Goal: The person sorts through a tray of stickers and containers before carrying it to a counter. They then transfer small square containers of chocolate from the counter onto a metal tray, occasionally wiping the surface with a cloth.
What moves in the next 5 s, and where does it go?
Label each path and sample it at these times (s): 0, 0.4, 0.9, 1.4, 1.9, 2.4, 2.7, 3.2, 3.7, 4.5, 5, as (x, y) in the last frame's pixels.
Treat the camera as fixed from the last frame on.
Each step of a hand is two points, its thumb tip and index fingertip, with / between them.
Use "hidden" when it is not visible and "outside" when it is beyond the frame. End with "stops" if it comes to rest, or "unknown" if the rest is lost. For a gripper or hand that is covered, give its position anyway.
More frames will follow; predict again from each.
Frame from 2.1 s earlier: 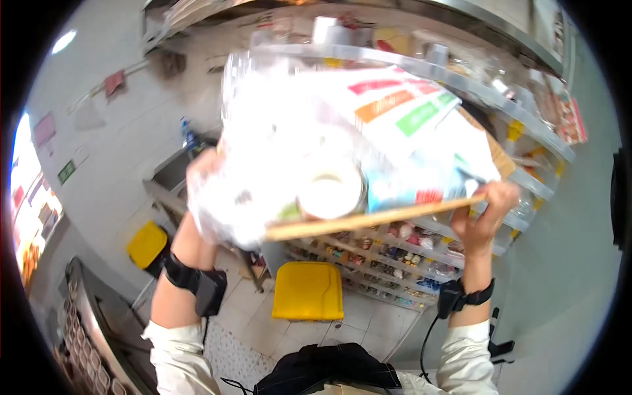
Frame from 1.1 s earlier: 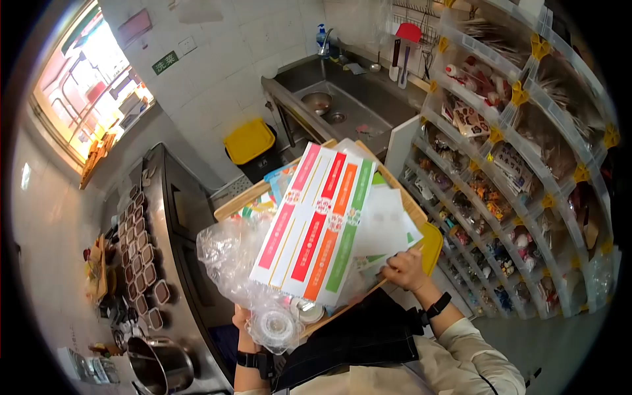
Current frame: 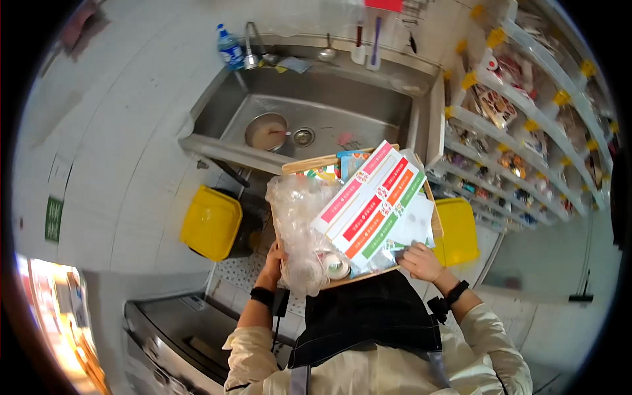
wooden tray: (354, 217) (353, 199) (351, 196) (354, 192) stops
stack of striped sticker sheets: (373, 205) (373, 205) (376, 177) (382, 167) (360, 192) (353, 206) (346, 191) (333, 186) (307, 170) (311, 162) (297, 142)
crumpled clear plastic bag: (294, 207) (294, 207) (294, 207) (294, 207) (294, 207) (306, 203) (290, 195) (284, 197) (267, 193) (275, 176) (269, 161)
clear flower-shaped plastic container: (304, 272) (304, 272) (295, 232) (276, 227) (316, 202) (307, 225) (313, 211) (310, 220) (296, 204) (300, 196) (280, 183)
colorful patterned sheet: (321, 174) (321, 174) (321, 174) (321, 174) (321, 174) (321, 174) (321, 174) (322, 162) (320, 187) (321, 177) (320, 180)
white and pink paper sheets: hidden hidden hidden hidden hidden (297, 167) (297, 167) (297, 167) (297, 167) (311, 167) (304, 175)
left hand: (284, 253)/(289, 235) (292, 205)/(296, 191) (286, 219)/(276, 216) (269, 209)/(263, 204) (312, 191)/(311, 180) (296, 222)/(300, 200) (311, 221)/(323, 187) (310, 219)/(326, 196) (300, 207)/(301, 193) (308, 213)/(305, 191) (286, 170)/(281, 153)
right hand: (408, 265)/(402, 260) (398, 247)/(392, 238) (384, 189)/(366, 164) (399, 161)/(403, 150) (364, 193)/(369, 160) (369, 213)/(357, 203) (357, 216)/(346, 208) (305, 172)/(294, 158) (308, 166)/(305, 163) (327, 162)/(328, 145) (330, 166)/(323, 162)

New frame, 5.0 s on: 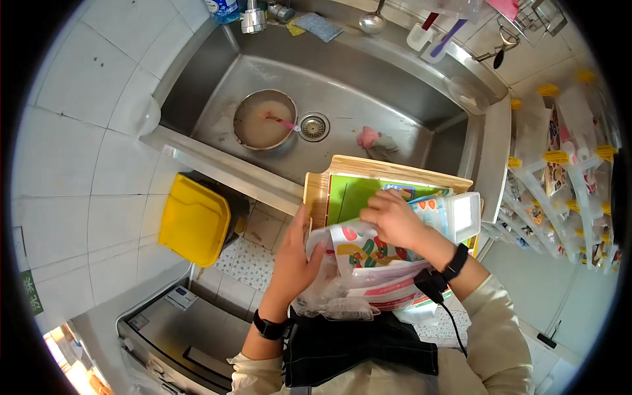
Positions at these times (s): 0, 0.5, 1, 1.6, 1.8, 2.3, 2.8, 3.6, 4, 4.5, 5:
colorful patterned sheet: (367, 252) (368, 251) (373, 262) (377, 273) (377, 266) (376, 262) (373, 262) (376, 266) (377, 265) (374, 259) (388, 248)
white and pink paper sheets: (341, 232) (345, 217) (357, 217) (362, 251) (362, 250) hidden hidden hidden hidden hidden (348, 214)
green sheet: (355, 195) (355, 195) (355, 195) (349, 208) (350, 207) (352, 206) (348, 208) (355, 230) (356, 233) (360, 226) (366, 187)
left hand: (323, 240)/(315, 211) (320, 228)/(318, 230) (332, 234)/(336, 231) (344, 267)/(351, 250) (342, 262)/(349, 249) (336, 257)/(336, 231) (334, 251)/(324, 215) (338, 247)/(337, 229) (343, 253)/(345, 240) (338, 248)/(342, 229) (336, 252)/(324, 220)
right hand: (377, 223)/(370, 218) (387, 221)/(381, 215) (394, 236)/(392, 232) (360, 201)/(359, 173) (368, 205)/(368, 194) (365, 207)/(364, 195) (355, 208)/(353, 169) (377, 218)/(376, 210) (362, 218)/(362, 184) (361, 210)/(360, 179) (385, 204)/(376, 179)

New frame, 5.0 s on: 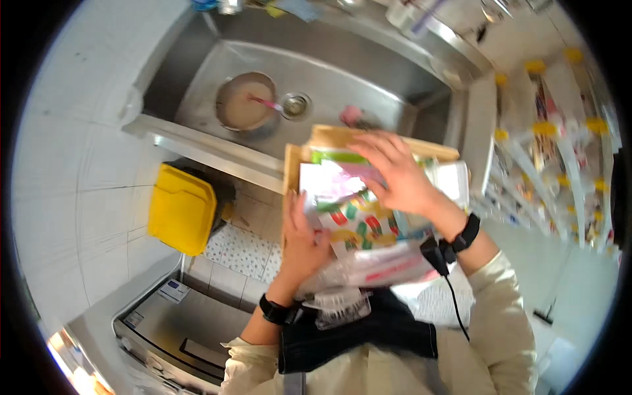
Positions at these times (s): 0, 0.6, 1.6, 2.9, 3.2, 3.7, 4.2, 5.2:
stack of striped sticker sheets: (380, 269) (410, 269) (511, 190) (566, 225) (416, 204) (213, 174) (202, 208) (240, 228)
crumpled clear plastic bag: (321, 278) (330, 267) (383, 305) (383, 305) (383, 305) (359, 296) (448, 261) (437, 304)
clear flower-shaped plastic container: (341, 308) (318, 304) (287, 275) (311, 193) hidden hidden hidden hidden
white and pink paper sheets: (331, 183) (346, 186) stops
left hand: (322, 226)/(307, 192) (296, 291)/(309, 264) (283, 273)/(281, 260) (299, 208)/(282, 175) (316, 208)/(326, 181) (193, 203)/(187, 191) (185, 239)/(179, 225) (220, 265)/(210, 237)
right hand: (368, 172)/(358, 146) (425, 269)/(417, 238) (514, 177)/(518, 170) (529, 222)/(539, 204) (424, 196)/(429, 163) (371, 271)/(374, 239) (485, 243)/(485, 240) (391, 290)/(404, 255)

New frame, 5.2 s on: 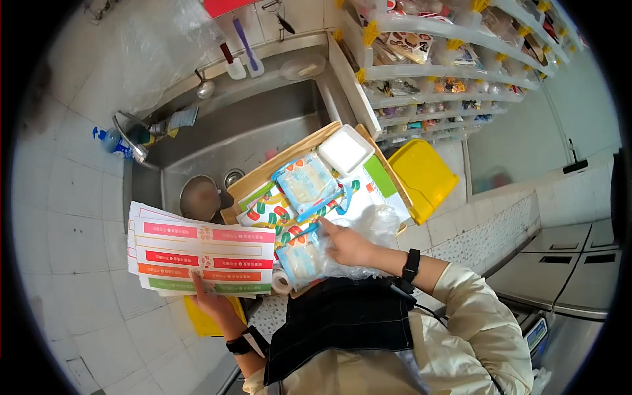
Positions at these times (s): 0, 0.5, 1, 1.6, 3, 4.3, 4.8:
stack of striped sticker sheets: (202, 252) (207, 259) (209, 296) (196, 275) (221, 257) hidden hidden
crumpled clear plastic bag: (365, 237) (398, 236) (328, 258) (245, 242) (255, 231) hidden hidden
white and pink paper sheets: (365, 197) (365, 197) (365, 197) (355, 217) (368, 207) (366, 203) (354, 215)
left hand: (194, 270)/(191, 263) (200, 275)/(200, 263) (214, 273)/(217, 254) (202, 284)/(202, 264) (231, 265)/(238, 252) unknown
right hand: (328, 249)/(322, 218) (395, 205)/(394, 206) (329, 276)/(312, 241) (368, 151)/(377, 155) (343, 241)/(343, 219) (356, 222)/(363, 200) (385, 215)/(391, 199)

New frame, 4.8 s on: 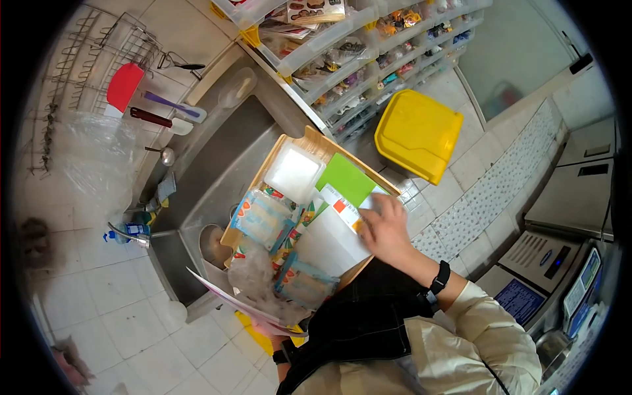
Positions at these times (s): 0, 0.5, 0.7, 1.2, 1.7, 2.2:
white and pink paper sheets: (336, 232) (339, 233) (339, 233) (338, 224) (335, 233) (335, 219)
green sheet: (346, 180) (346, 180) (346, 180) (334, 187) (345, 186) (371, 211)
right hand: (369, 223)/(369, 202) (389, 213)/(402, 202) (395, 212)/(403, 210) (368, 248)/(366, 242) (358, 219)/(374, 199) (346, 249)/(349, 223)

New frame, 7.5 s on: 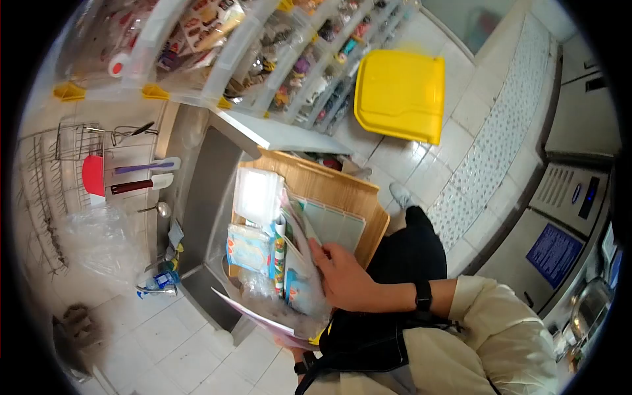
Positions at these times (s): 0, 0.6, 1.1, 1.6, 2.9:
stack of striped sticker sheets: hidden (263, 292) (299, 276) (293, 299) (346, 295)
crumpled clear plastic bag: hidden hidden (233, 249) (220, 277) (273, 304)
white and pink paper sheets: (301, 242) (319, 253) hidden hidden hidden
green sheet: (296, 209) (304, 199) (304, 199) (304, 199) hidden
right hand: (325, 274)/(315, 239) (364, 222)/(348, 202) (347, 220)/(332, 206) (338, 244)/(317, 233) (565, 191)/(563, 184)

